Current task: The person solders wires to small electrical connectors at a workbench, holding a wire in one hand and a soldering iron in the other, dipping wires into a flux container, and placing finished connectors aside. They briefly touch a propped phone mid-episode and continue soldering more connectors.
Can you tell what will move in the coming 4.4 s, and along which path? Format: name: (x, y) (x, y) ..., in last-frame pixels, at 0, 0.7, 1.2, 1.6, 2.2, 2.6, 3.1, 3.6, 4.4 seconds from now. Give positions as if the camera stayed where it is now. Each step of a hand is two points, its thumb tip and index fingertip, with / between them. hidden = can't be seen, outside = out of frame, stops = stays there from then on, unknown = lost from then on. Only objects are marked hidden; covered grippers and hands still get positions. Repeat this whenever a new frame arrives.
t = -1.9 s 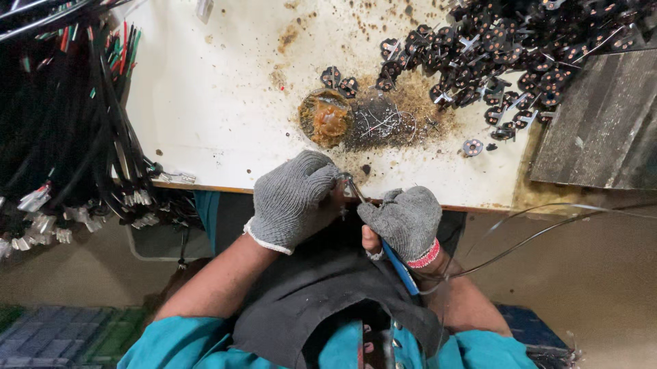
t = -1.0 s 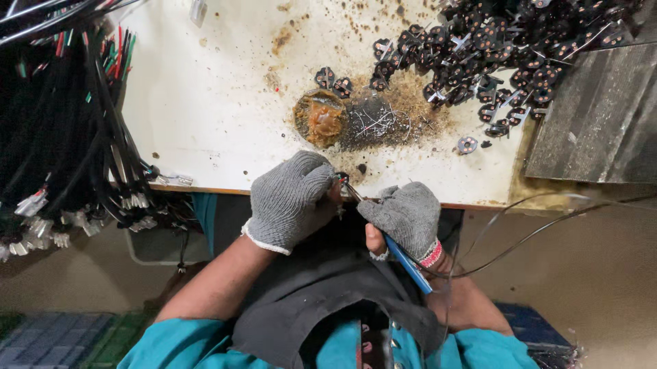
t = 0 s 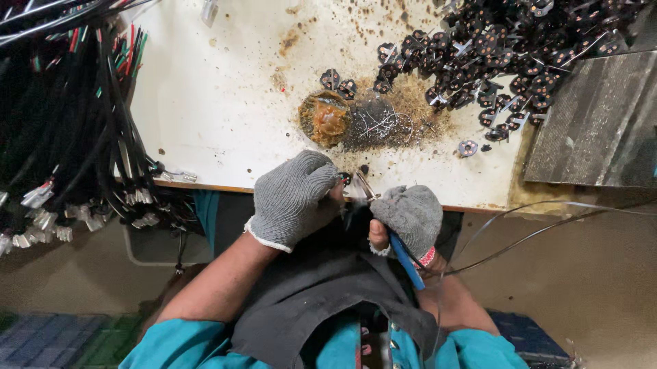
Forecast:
blue-handled soldering iron: (394, 238) (488, 179) (421, 203) (393, 196) (368, 210) (380, 213) (407, 199) (393, 211) (392, 196)
black cable with round connector: (344, 178) (345, 178) (344, 178) (345, 177) (345, 177) (345, 176) (347, 178) (353, 191) hidden
small round black connector: (467, 149) (467, 148) (382, 177) (367, 173) (369, 172) (358, 185) (370, 172) stops
left hand: (340, 185)/(330, 184) (340, 181)/(332, 178) (342, 181)/(333, 178) (340, 181)/(333, 178) (339, 183)/(334, 177) (338, 179)/(333, 176) (342, 185)/(332, 178) (341, 192)/(336, 178) (380, 94)/(424, 55)
right hand: (371, 218)/(372, 207) (467, 157)/(471, 145) (386, 185)/(394, 172) (371, 176)/(379, 165) (364, 211)/(354, 205) (360, 207)/(360, 193) (363, 189)/(377, 170) (354, 205)/(361, 182) (383, 176)/(375, 165)

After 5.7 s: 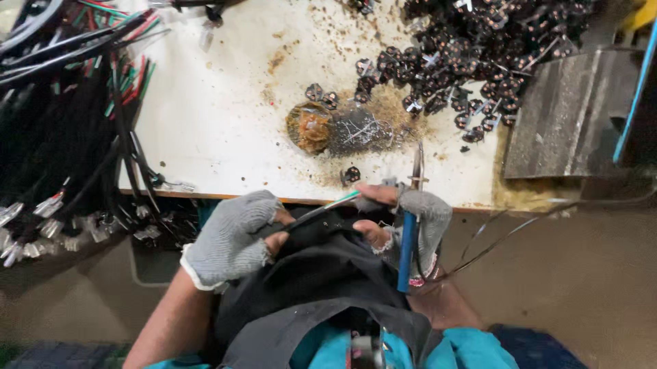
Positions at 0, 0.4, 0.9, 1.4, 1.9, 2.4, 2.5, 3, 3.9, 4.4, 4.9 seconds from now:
blue-handled soldering iron: (410, 220) (385, 239) (400, 244) (396, 221) (393, 234) (395, 197) (393, 198) (377, 203) (393, 231) (391, 236) (386, 243)
small round black connector: (351, 175) (351, 175) (351, 175) (351, 175) (351, 175) (351, 174) (351, 172) (347, 181) (340, 185) stops
black cable with red, green and white wires: (313, 212) (322, 236) (325, 231) (321, 216) (323, 223) (265, 139) (267, 139) (274, 175) (332, 195) stops
left hand: (280, 240)/(281, 223) (314, 258)/(315, 233) (334, 238)/(331, 226) (335, 225)/(321, 216) (331, 224)/(320, 222) (285, 143)/(273, 144) (286, 143)/(275, 143) (296, 174)/(283, 174) (333, 199)/(322, 197) (333, 196)/(324, 196) (335, 195)/(325, 193)
right hand: (355, 214)/(363, 190) (340, 236)/(342, 228) (347, 241)/(357, 236) (343, 220)/(354, 213) (348, 220)/(351, 218) (360, 181)/(370, 172) (359, 180)/(376, 174) (345, 195)/(355, 189) (365, 225)/(377, 207) (368, 227)/(368, 210) (364, 232)/(359, 218)

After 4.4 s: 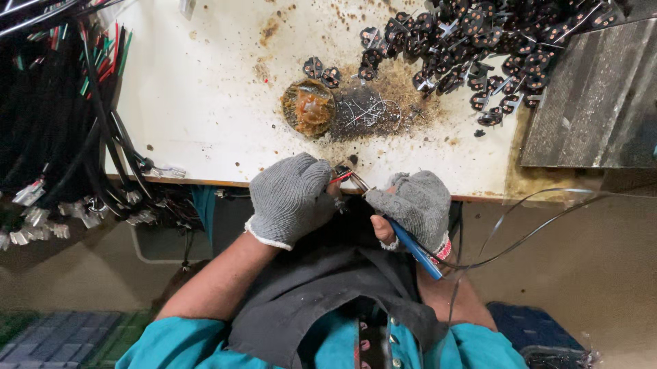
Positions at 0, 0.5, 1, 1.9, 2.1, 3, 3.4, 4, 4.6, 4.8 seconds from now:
blue-handled soldering iron: (395, 225) (390, 231) (391, 228) (392, 233) (391, 232) (399, 221) (398, 193) (390, 179) (421, 191) (410, 193)
left hand: (335, 182)/(325, 182) (337, 181)/(326, 178) (338, 179)/(329, 175) (339, 179)/(327, 176) (340, 177)/(327, 175) (340, 178)/(327, 174) (341, 176)/(328, 171) (342, 180)/(329, 171) (336, 179)/(330, 166) (343, 196)/(341, 185)
right hand: (371, 214)/(371, 198) (367, 219)/(362, 205) (373, 216)/(372, 202) (373, 218)/(364, 208) (371, 216)/(363, 207) (374, 208)/(381, 192) (378, 180)/(392, 151) (362, 170)/(384, 145) (374, 184)/(401, 172) (355, 195)/(387, 177)

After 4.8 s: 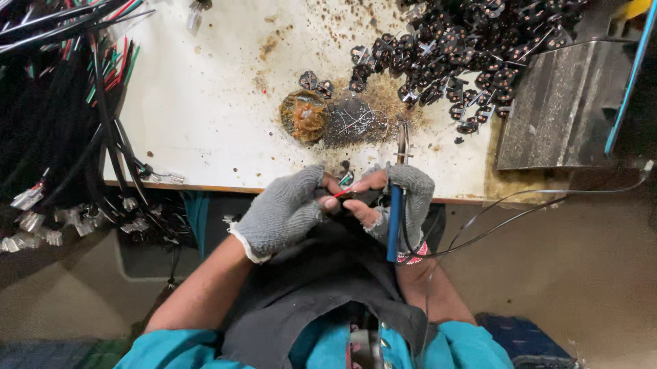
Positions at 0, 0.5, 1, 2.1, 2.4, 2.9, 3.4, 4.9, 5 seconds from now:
blue-handled soldering iron: (397, 197) (399, 198) (398, 201) (391, 189) (390, 186) (397, 198) (385, 197) (365, 202) (365, 203)
small round black connector: (345, 177) (340, 170) (337, 167) (266, 95) (265, 95) (327, 186) (341, 190) (331, 178) (331, 178)
black cable with red, green and white wires: (335, 194) (332, 195) (327, 195) (258, 124) (259, 124) (305, 203) (325, 203) (317, 184) (317, 184)
left hand: (335, 201)/(333, 192) (338, 202)/(335, 197) (340, 203)/(333, 196) (279, 126)/(268, 125) (277, 123)/(264, 123) (313, 216)/(308, 212) (329, 225)/(323, 216) (322, 185)/(317, 174) (323, 185)/(318, 174)
right hand: (346, 199)/(375, 182) (354, 197)/(382, 181) (355, 197)/(390, 183) (355, 174)/(363, 172) (354, 172)/(361, 170) (347, 195)/(357, 173) (350, 193)/(352, 182) (336, 191)/(337, 172) (336, 191)/(337, 171)

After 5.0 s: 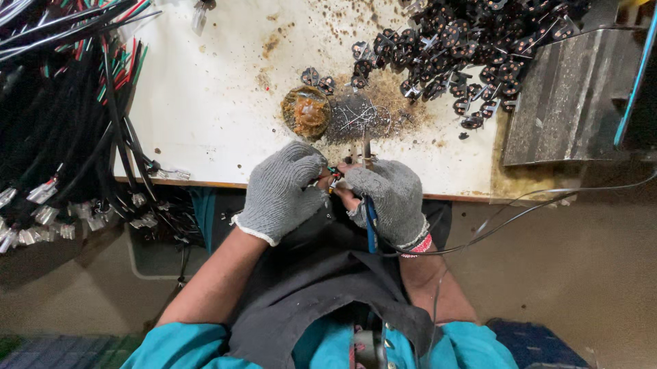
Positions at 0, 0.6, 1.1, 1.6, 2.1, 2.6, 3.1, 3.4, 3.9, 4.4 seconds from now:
blue-handled soldering iron: (369, 200) (380, 206) (387, 222) (387, 226) (390, 225) (387, 229) (385, 233) (379, 233) (416, 192) (491, 121)
right hand: (340, 189)/(340, 168) (348, 209)/(355, 180) (363, 214)/(366, 200) (364, 211)/(363, 197) (367, 214)/(368, 198) (366, 217)/(364, 202) (363, 219)/(358, 207) (361, 220)/(355, 210) (397, 198)/(412, 161) (467, 100)/(504, 84)

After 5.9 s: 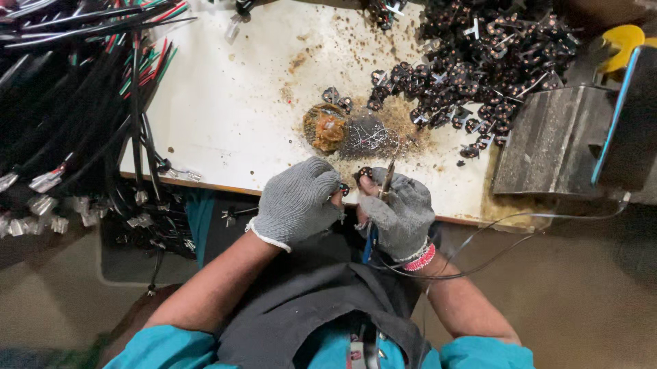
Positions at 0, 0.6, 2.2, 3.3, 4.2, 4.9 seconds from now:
blue-handled soldering iron: (378, 210) (382, 203) (401, 194) (353, 196) (366, 204) (363, 206)
right hand: (363, 197)/(359, 192) (365, 183)/(363, 174) (362, 189)/(379, 171) (373, 305)/(369, 258) (597, 147)/outside outside

